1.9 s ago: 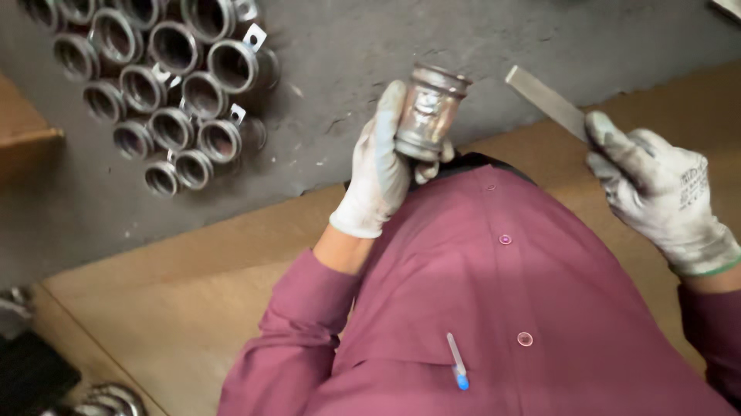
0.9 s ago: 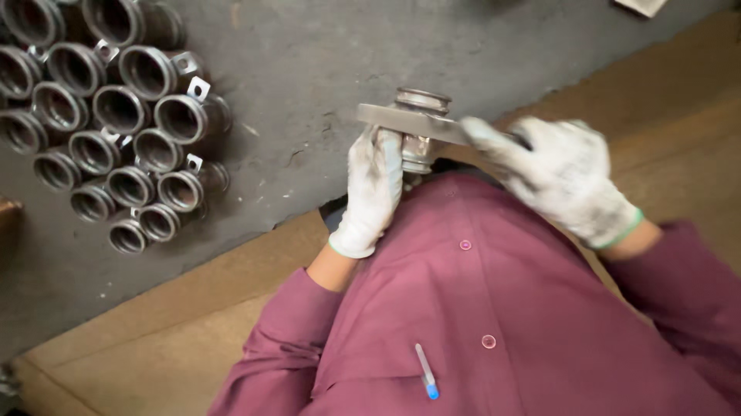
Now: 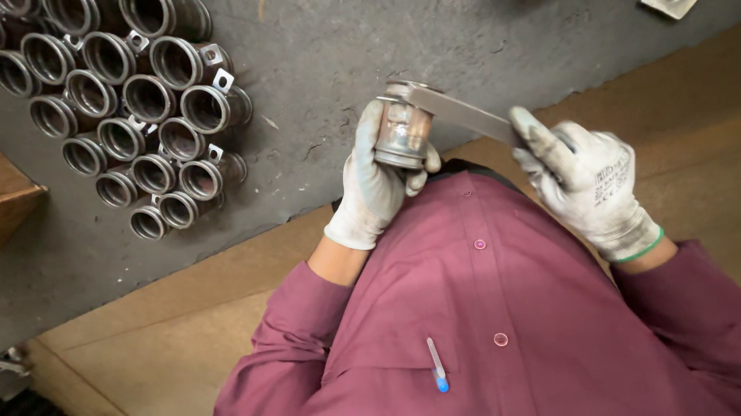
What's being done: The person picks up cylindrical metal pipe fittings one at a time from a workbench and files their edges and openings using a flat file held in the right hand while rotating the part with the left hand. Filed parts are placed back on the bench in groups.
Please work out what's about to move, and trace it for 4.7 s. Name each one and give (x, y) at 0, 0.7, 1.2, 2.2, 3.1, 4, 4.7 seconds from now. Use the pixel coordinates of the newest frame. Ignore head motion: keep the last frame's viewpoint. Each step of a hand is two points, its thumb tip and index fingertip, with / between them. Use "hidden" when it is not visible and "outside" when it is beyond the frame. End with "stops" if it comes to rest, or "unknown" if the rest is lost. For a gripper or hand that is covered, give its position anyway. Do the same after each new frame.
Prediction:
flat metal file: (469, 116) (513, 59) (502, 18) (475, 71) (402, 130) (484, 16) (477, 30)
metal pipe fitting with tab: (405, 125) (420, 152) (409, 150) (358, 118) (368, 112) outside outside
left hand: (364, 105)/(425, 120) (369, 158)/(434, 134) (372, 176)/(426, 120) (376, 133)/(334, 89) (376, 135)/(342, 89) outside outside
right hand: (527, 156)/(519, 116) (531, 113)/(534, 85) (527, 69)/(532, 52) (510, 110)/(511, 77) (456, 139)/(423, 105) (506, 57)/(525, 24) (503, 62)/(526, 25)

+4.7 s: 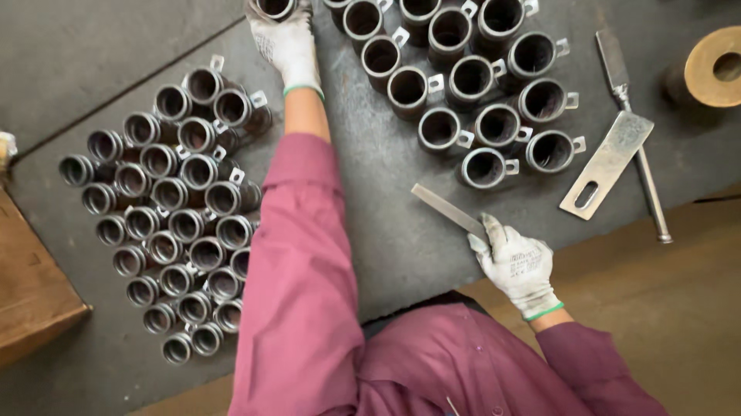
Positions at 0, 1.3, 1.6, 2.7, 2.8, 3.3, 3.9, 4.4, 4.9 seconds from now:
flat metal file: (452, 214) (396, 274) (383, 243) (385, 253) (380, 254) (390, 280) (375, 256) (430, 255) (478, 255)
metal pipe fitting with tab: (274, 7) (383, 247) (376, 254) (363, 254) (364, 258) (369, 262) (372, 256) (376, 247) (389, 284)
left hand: outside (378, 268)/(370, 240) (372, 272)/(364, 236) (360, 274)/(360, 241) (362, 273)/(361, 239) (363, 275)/(361, 242) (366, 272)/(360, 237) (367, 270)/(362, 235) (360, 273)/(392, 271)
right hand: (472, 237)/(486, 215) (428, 293)/(411, 268) (417, 280)/(408, 254) (403, 280)/(396, 253) (404, 283)/(396, 253) (425, 315)/(408, 280) (399, 278)/(388, 256) (411, 265)/(402, 252) (485, 293)/(485, 267)

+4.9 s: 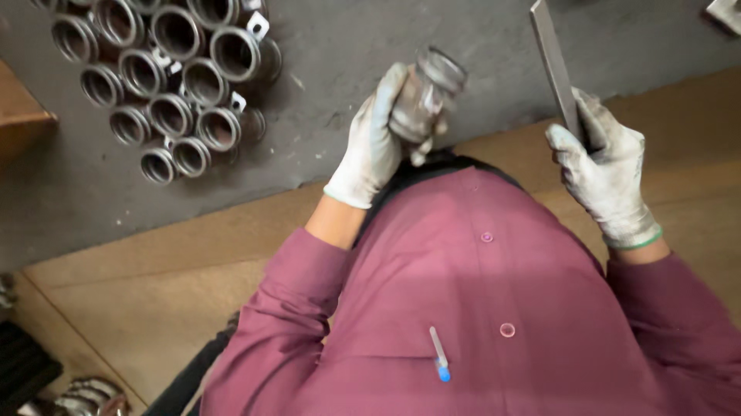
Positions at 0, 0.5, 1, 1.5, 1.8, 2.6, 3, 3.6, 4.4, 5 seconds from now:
flat metal file: (557, 67) (427, 103) (519, 124) (640, 28) (541, 50) (537, 13) (543, 4) (539, 6) (616, 5) (462, 31)
metal pipe fitting with tab: (426, 95) (430, 88) (420, 88) (431, 122) (436, 124) (405, 76) outside outside hidden hidden
left hand: (391, 66)/(431, 82) (385, 72)/(425, 73) (385, 69)/(437, 92) (405, 90)/(475, 83) (398, 81)/(482, 86) (416, 115)/(387, 41) (357, 3)/outside outside (421, 72)/(440, 17) (408, 89)/(423, 26)
right hand: (551, 123)/(560, 87) (488, 162)/(473, 117) (557, 155)/(545, 119) (634, 95)/(648, 60) (570, 109)/(587, 68) (562, 65)/(578, 20) (562, 57)/(581, 16) (561, 62)/(586, 20) (613, 52)/(622, 25) (495, 95)/(494, 47)

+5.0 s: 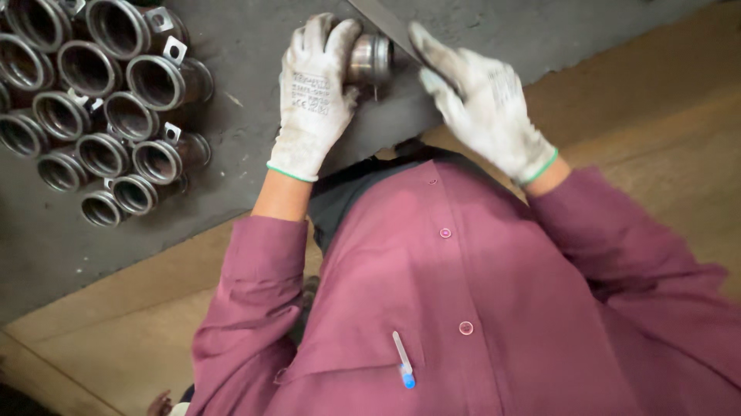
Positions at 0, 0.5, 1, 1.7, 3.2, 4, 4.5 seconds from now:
flat metal file: (388, 25) (369, 30) (371, 58) (353, 31) (410, 41) (385, 83) (452, 97)
metal pipe fitting with tab: (364, 59) (358, 68) (356, 73) (347, 76) (325, 69) (360, 108) (347, 98)
left hand: (351, 89)/(351, 24) (347, 98)/(342, 32) (343, 99)/(341, 35) (336, 101)/(330, 44) (351, 103)/(317, 49) (323, 92)/(369, 103) (291, 97)/(356, 92)
right hand: (432, 84)/(422, 36) (424, 97)/(411, 48) (420, 105)/(407, 65) (395, 80)/(382, 31) (440, 83)/(442, 39) (439, 127)/(427, 82) (479, 142)/(479, 106)

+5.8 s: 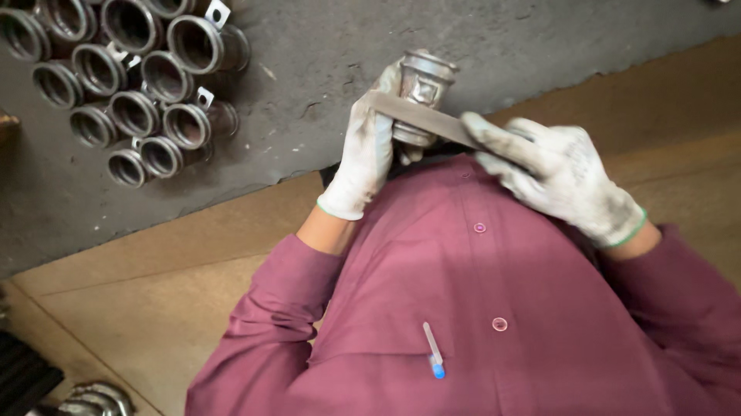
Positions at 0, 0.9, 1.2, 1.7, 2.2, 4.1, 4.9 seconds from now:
flat metal file: (428, 120) (513, 118) (436, 101) (578, 40) outside (528, 9) (426, 28)
metal pipe fitting with tab: (421, 98) (406, 66) (433, 76) (399, 77) (337, 6) hidden hidden
metal pipe fitting with tab: hidden hidden hidden hidden hidden (399, 27) (394, 48)
left hand: (379, 81)/(417, 70) (392, 111)/(375, 12) (439, 133)/(395, 25) (417, 136)/(352, 19) (352, 48)/(334, 29) (403, 34)/outside (382, 68)/(383, 5)
right hand: (493, 164)/(477, 116) (558, 164)/(555, 122) (504, 157)/(495, 109) (582, 110)/(596, 67) (541, 48)/(559, 13) (546, 41)/(556, 11) (463, 83)/(456, 25)

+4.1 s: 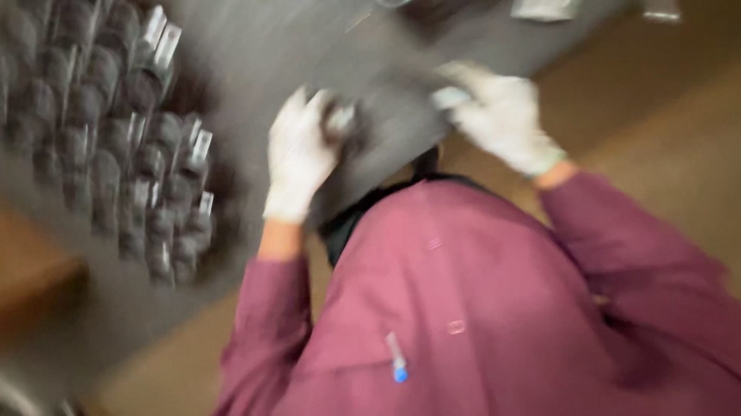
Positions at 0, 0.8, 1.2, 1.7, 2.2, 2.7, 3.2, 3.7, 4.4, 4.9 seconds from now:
flat metal file: (423, 79) (347, 119) (346, 124) (340, 124) (403, 105) (397, 169) (423, 111) (409, 149) (386, 139) (337, 121)
metal pipe fitting with tab: (335, 120) (343, 132) (344, 134) (341, 135) (320, 140) (341, 152) (337, 166) (342, 162) (346, 153) (339, 148)
left hand: (340, 123)/(327, 103) (341, 147)/(324, 107) (345, 150)/(322, 109) (340, 150)/(317, 111) (339, 148)/(327, 127) (298, 153)/(327, 130) (299, 152)/(353, 150) (304, 153)/(359, 149) (309, 145)/(355, 145) (311, 137)/(351, 140)
right hand: (444, 95)/(444, 73) (388, 146)/(367, 111) (390, 151)/(368, 119) (383, 152)/(364, 123) (435, 146)/(427, 112) (441, 183)/(416, 161) (466, 141)/(438, 118) (453, 160)/(431, 134) (450, 169)/(432, 141) (411, 154)/(377, 125)

